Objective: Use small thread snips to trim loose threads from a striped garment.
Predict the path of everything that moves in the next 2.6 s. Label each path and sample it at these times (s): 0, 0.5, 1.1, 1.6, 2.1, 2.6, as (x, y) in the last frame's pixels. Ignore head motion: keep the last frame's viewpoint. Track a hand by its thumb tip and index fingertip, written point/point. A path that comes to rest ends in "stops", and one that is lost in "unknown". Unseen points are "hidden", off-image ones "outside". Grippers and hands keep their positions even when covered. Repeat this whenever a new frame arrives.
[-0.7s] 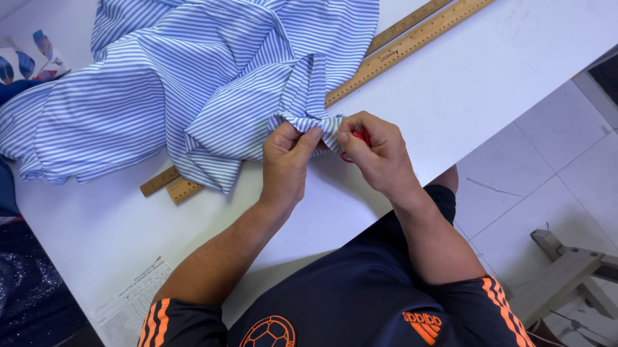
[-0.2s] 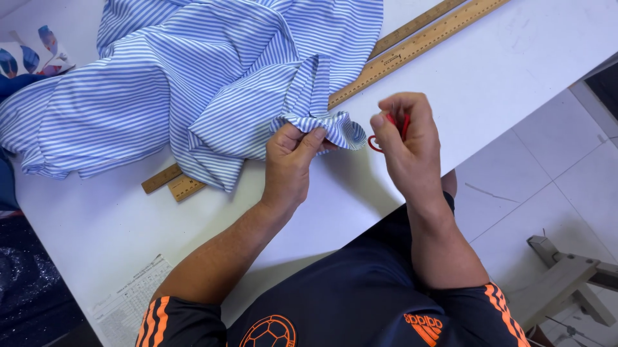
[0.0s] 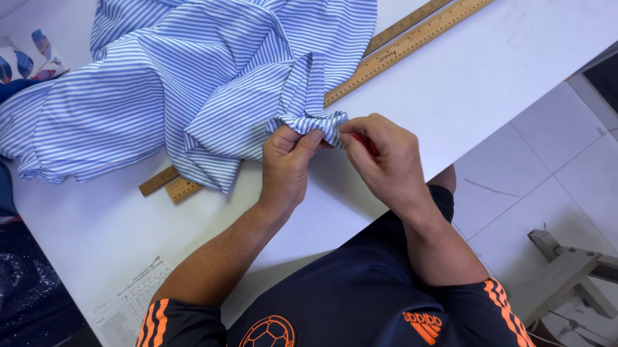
left hand: (320, 127)/(325, 127) (321, 129)/(326, 127) (318, 133)/(308, 134) (318, 131)/(326, 125) (318, 131)/(323, 142) (314, 133)/(319, 141)
right hand: (343, 133)/(340, 128) (342, 134)/(336, 137) (345, 126)/(342, 129) (342, 131)/(339, 135) (355, 123)/(351, 130) (333, 142)/(323, 133)

